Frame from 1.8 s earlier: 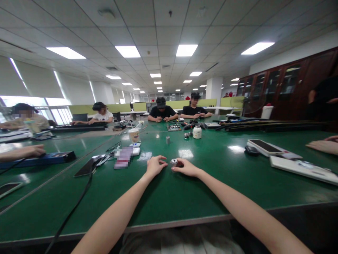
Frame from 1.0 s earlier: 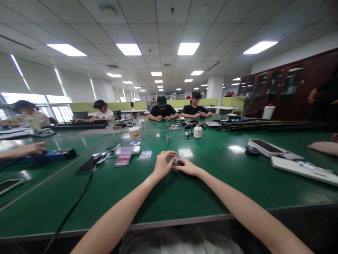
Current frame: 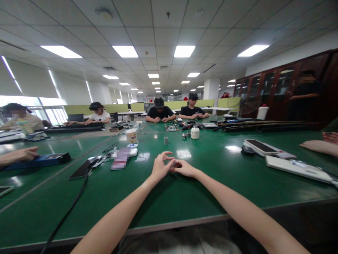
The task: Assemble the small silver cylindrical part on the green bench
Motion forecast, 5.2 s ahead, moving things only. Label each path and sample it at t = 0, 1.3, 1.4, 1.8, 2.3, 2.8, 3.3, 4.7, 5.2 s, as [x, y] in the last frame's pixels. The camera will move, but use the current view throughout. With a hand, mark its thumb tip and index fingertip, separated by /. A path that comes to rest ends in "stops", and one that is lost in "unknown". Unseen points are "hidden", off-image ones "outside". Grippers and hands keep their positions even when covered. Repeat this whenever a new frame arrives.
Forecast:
left hand: [174, 160]/[172, 154] [171, 158]/[169, 152] [172, 159]/[171, 153] [172, 161]/[171, 152] [172, 157]/[172, 154] [167, 157]/[164, 154] [168, 159]/[168, 156] [171, 161]/[173, 158] [173, 161]/[174, 156]

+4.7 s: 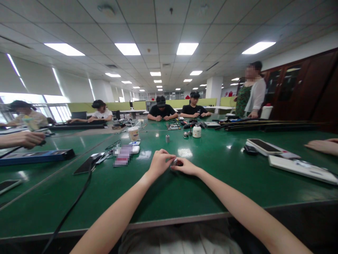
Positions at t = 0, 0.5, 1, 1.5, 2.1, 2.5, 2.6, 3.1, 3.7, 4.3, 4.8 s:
left hand: [173, 159]/[175, 156] [175, 159]/[176, 154] [175, 158]/[175, 153] [167, 160]/[166, 156] [172, 156]/[173, 153] [174, 158]/[175, 154] [174, 158]/[175, 153] [174, 158]/[174, 154] [168, 159]/[167, 157] [172, 155]/[172, 152] [173, 156]/[173, 152]

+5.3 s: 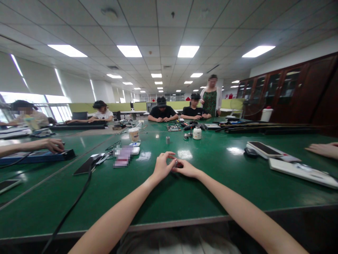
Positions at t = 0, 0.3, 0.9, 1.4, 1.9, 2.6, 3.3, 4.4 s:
left hand: [175, 160]/[175, 155] [174, 160]/[174, 155] [174, 160]/[174, 154] [167, 165]/[168, 161] [172, 158]/[172, 154] [174, 162]/[175, 154] [176, 168]/[177, 163] [176, 169]/[176, 165]
right hand: [171, 170]/[172, 167] [171, 170]/[172, 167] [171, 170]/[172, 167] [171, 170]/[171, 167] [171, 170]/[172, 168] [174, 171]/[172, 164] [175, 159]/[172, 160] [179, 162]/[179, 159]

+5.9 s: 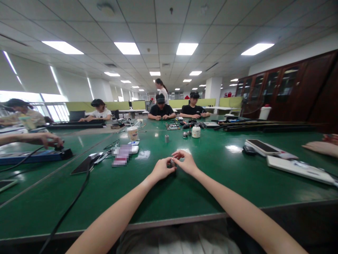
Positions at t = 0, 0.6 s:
right hand: [173, 158]/[172, 155] [177, 153]/[178, 162]

